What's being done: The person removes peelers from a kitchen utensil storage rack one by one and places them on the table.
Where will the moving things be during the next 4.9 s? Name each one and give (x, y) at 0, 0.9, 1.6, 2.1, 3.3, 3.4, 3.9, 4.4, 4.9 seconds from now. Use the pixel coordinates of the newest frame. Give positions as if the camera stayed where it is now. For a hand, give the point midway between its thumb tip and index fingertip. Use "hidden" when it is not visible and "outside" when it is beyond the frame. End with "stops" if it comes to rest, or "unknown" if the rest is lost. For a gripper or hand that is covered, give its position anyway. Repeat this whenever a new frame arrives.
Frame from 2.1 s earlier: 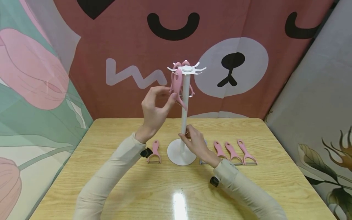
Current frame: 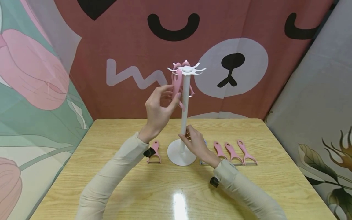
pink peeler: (177, 87) (177, 87) (175, 87) (173, 88) (167, 93) (165, 93) (162, 95) (159, 98) (156, 100)
left hand: (178, 91) (178, 90) (176, 90) (173, 90) (167, 92) (165, 92) (162, 94) (159, 97) (156, 100)

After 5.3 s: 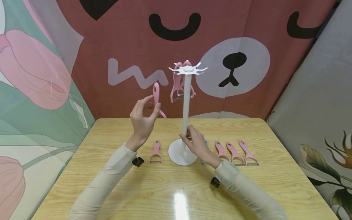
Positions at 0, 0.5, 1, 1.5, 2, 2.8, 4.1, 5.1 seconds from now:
pink peeler: (156, 101) (154, 103) (151, 107) (149, 110) (148, 114) (145, 119) (143, 130) (142, 140)
left hand: (157, 100) (156, 102) (152, 106) (150, 109) (149, 113) (147, 117) (145, 128) (144, 139)

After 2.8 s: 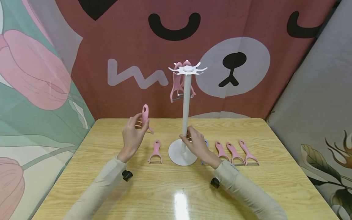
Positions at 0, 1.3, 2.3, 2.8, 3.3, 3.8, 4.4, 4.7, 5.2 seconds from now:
pink peeler: (145, 119) (143, 130) (142, 140) (142, 145) (142, 149) (142, 151) stops
left hand: (147, 118) (145, 128) (144, 139) (144, 143) (143, 148) (143, 151) (142, 144) (147, 137) (152, 128)

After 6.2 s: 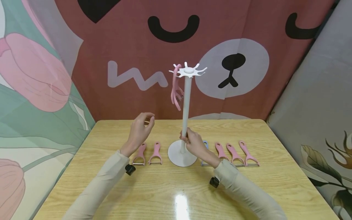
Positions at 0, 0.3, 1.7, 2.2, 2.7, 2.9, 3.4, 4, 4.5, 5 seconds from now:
pink peeler: (174, 89) (174, 89) (174, 89) (175, 88) (175, 88) (175, 89) (175, 88) (170, 88) (166, 90) (160, 91)
left hand: (155, 117) (157, 112) (169, 91) (172, 89) (175, 88) (175, 88) (174, 87) (170, 86) (166, 88) (160, 87)

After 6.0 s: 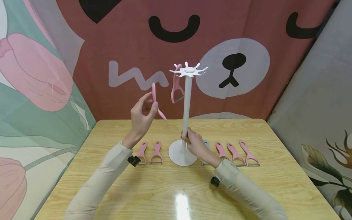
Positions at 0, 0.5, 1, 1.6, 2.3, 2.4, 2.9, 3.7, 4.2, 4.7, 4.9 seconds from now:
pink peeler: (155, 102) (152, 108) (149, 113) (143, 116) (138, 122) (138, 124) (133, 130) (129, 146) (129, 149) stops
left hand: (156, 98) (152, 105) (149, 111) (144, 114) (140, 119) (140, 120) (135, 127) (130, 143) (131, 146) (130, 149) (130, 149)

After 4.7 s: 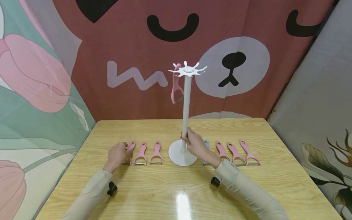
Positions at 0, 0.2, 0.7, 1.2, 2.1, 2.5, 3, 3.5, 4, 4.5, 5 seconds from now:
left hand: (130, 149) (130, 150) (130, 148) (131, 140) (141, 131) (143, 128) (146, 123) (155, 111) (160, 103) (163, 99) (168, 93)

